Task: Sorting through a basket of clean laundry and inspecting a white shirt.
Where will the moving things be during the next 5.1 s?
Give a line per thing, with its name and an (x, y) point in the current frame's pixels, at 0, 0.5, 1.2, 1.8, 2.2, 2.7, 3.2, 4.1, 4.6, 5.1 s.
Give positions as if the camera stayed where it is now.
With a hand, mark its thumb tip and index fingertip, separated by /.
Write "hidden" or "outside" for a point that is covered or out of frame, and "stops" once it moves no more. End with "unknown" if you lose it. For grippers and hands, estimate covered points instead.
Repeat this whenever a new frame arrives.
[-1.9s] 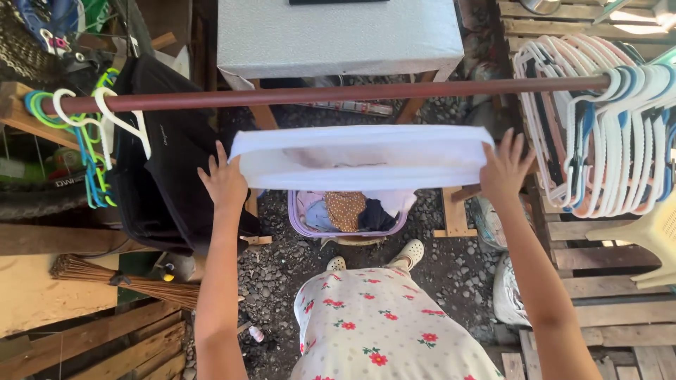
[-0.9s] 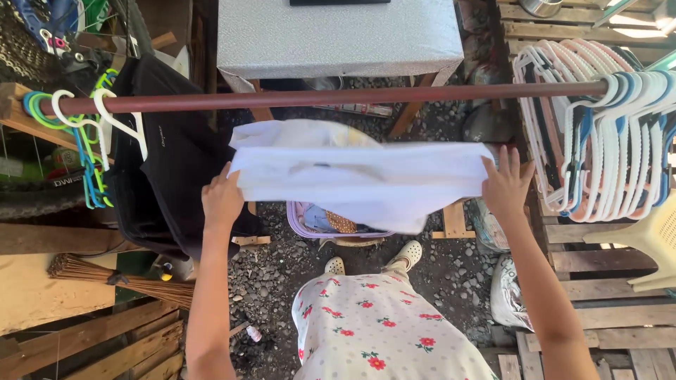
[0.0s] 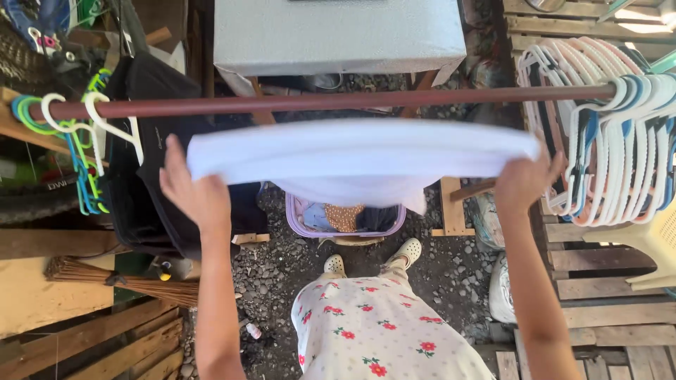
white shirt: (363, 158) (362, 168) (353, 209) (351, 200) (343, 186) (373, 208) (376, 196) (384, 209) (382, 212) (381, 219)
left hand: (207, 173)/(195, 141) (239, 176)/(244, 154) (360, 183)/(366, 160) (355, 161)/(353, 156) (300, 141)/(290, 122) (384, 182)/(381, 177) (374, 172)/(376, 166) (378, 176)/(377, 176) (376, 182)/(380, 177) (379, 189)/(385, 186)
right hand: (523, 152)/(527, 140) (482, 177)/(482, 146) (362, 188)/(364, 173) (365, 199)/(365, 196) (392, 181)/(389, 184) (388, 172)/(390, 173) (383, 169)/(393, 146) (384, 170)/(382, 173) (387, 174)/(384, 176) (387, 175)/(383, 178)

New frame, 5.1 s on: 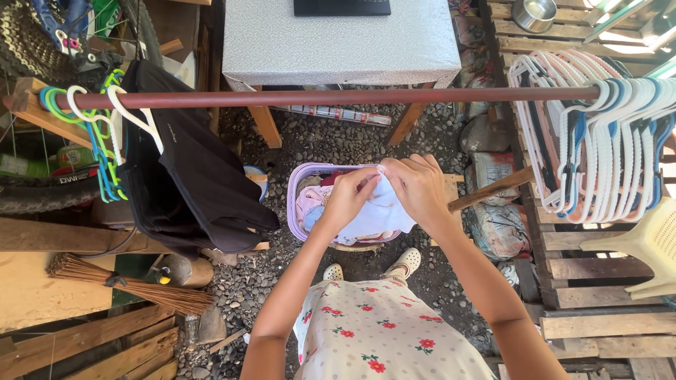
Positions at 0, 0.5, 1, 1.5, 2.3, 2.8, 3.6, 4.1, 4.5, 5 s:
white shirt: (380, 209) (381, 207) (385, 206) (370, 181) (375, 202) (381, 199) (364, 186) (348, 177) (346, 174) (332, 189)
left hand: (377, 181)/(383, 178) (375, 185)/(381, 177) (377, 192)/(378, 189) (344, 166)/(345, 164) (369, 174)/(367, 171) (378, 188)/(379, 184) (352, 155)/(350, 163) (320, 128)/(329, 140) (310, 124)/(323, 137) (292, 131)/(308, 137)
right hand: (384, 166)/(381, 169) (383, 166)/(377, 170) (381, 164)/(377, 167) (435, 148)/(431, 147) (379, 161)/(380, 168) (381, 160)/(379, 164) (396, 156)/(403, 135) (360, 197)/(360, 195) (386, 184)/(386, 172) (369, 183)/(371, 189)

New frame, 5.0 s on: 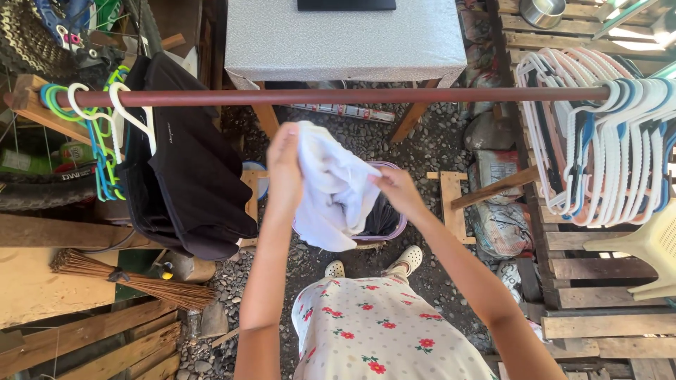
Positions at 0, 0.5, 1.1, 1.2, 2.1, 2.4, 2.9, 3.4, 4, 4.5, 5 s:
white shirt: (334, 186) (372, 184) (379, 189) (368, 193) (372, 201) (371, 203) (384, 195) (369, 198) (353, 179) (359, 186) (392, 203)
left hand: (294, 126)/(310, 133) (359, 179)/(352, 164) (376, 177)/(375, 180) (363, 167)/(363, 172) (361, 175)/(360, 179) (336, 170)/(336, 175) (372, 179)/(377, 167) (368, 152)/(367, 138) (300, 138)/(303, 127) (327, 149)/(321, 135) (393, 185)/(384, 171)
right hand: (371, 180)/(373, 187) (389, 145)/(387, 161) (398, 148)/(402, 135) (383, 171)/(399, 151) (401, 165)/(394, 170) (426, 150)/(417, 157) (399, 145)/(392, 152) (392, 159)/(393, 131) (402, 172)/(404, 147) (404, 163)/(400, 163) (398, 147)/(398, 155)

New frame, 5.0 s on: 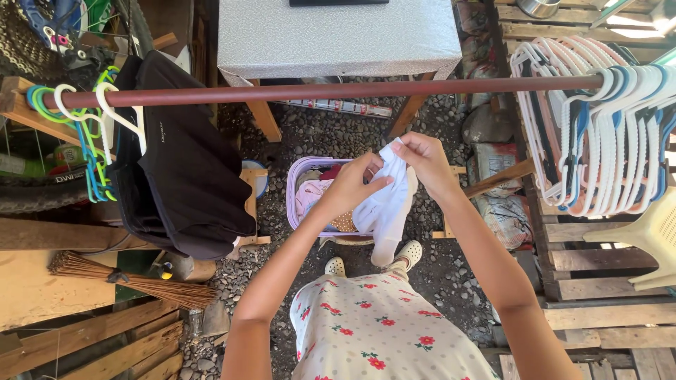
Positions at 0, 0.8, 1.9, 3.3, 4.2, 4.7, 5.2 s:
white shirt: (388, 201) (361, 197) (363, 181) (344, 167) (344, 171) (347, 177) (344, 171)
left hand: (388, 183)/(380, 169) (361, 169)/(367, 153) (372, 169)/(364, 132) (335, 145)/(310, 120) (324, 152)/(316, 131) (319, 148)/(315, 129) (315, 144)/(306, 120)
right hand: (393, 144)/(393, 153) (385, 157)/(382, 144) (374, 205)/(364, 179) (409, 150)/(396, 151) (440, 145)/(441, 142) (434, 149)/(425, 148) (415, 149)/(399, 155)

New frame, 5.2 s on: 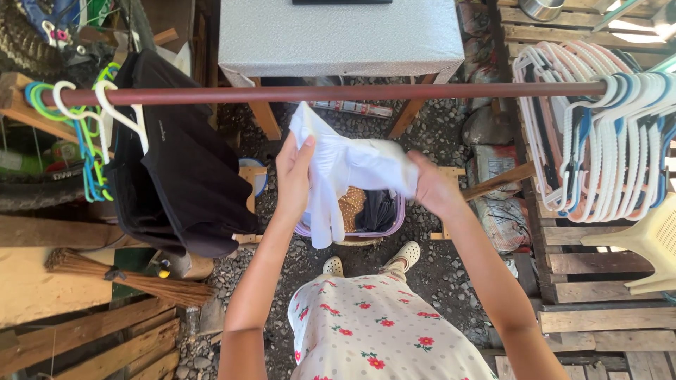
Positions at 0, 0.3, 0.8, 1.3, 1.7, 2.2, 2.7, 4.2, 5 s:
white shirt: (344, 169) (350, 169) (365, 163) (367, 165) (338, 164) (390, 161) (368, 193) (347, 177) (348, 157)
left hand: (316, 142)/(307, 117) (318, 141)/(305, 117) (286, 138)/(286, 131) (303, 139)/(308, 134) (376, 163)/(382, 147) (348, 183)/(340, 181) (364, 133)/(362, 153) (321, 132)/(316, 110) (314, 120)/(305, 98)
right hand: (416, 148)/(400, 154) (424, 150)/(406, 147) (507, 134)/(515, 115) (510, 123)/(520, 109) (373, 167)/(386, 121) (442, 98)/(432, 100) (395, 153)/(390, 135) (393, 171)/(384, 168) (402, 168)/(409, 156)

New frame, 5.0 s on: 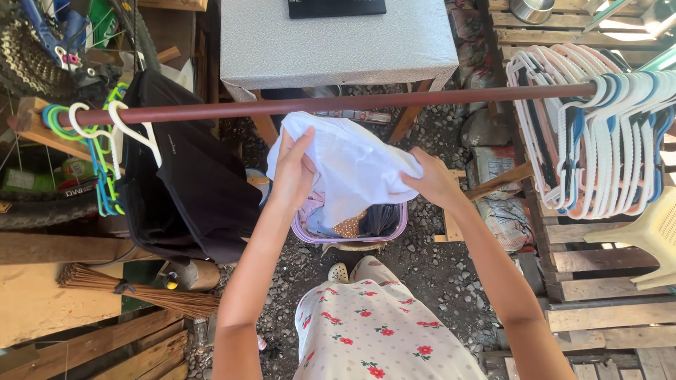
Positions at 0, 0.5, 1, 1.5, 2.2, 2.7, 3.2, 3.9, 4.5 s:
white shirt: (346, 167) (373, 171) (372, 171) (364, 177) (360, 180) (347, 184) (353, 187) (372, 166) (403, 203)
left hand: (311, 132)/(302, 110) (332, 139)/(319, 119) (330, 142)/(311, 126) (329, 147)/(301, 137) (310, 149)/(290, 135) (330, 156)/(315, 136) (325, 156)/(318, 136) (326, 155)/(327, 155) (394, 188)/(400, 180)
right hand: (401, 175)/(408, 164) (433, 144)/(419, 152) (430, 180)/(432, 151) (435, 159)/(440, 156) (437, 176)/(434, 167) (428, 165)/(422, 170) (397, 175)/(391, 179) (478, 137)/(483, 137) (427, 170)/(413, 163)

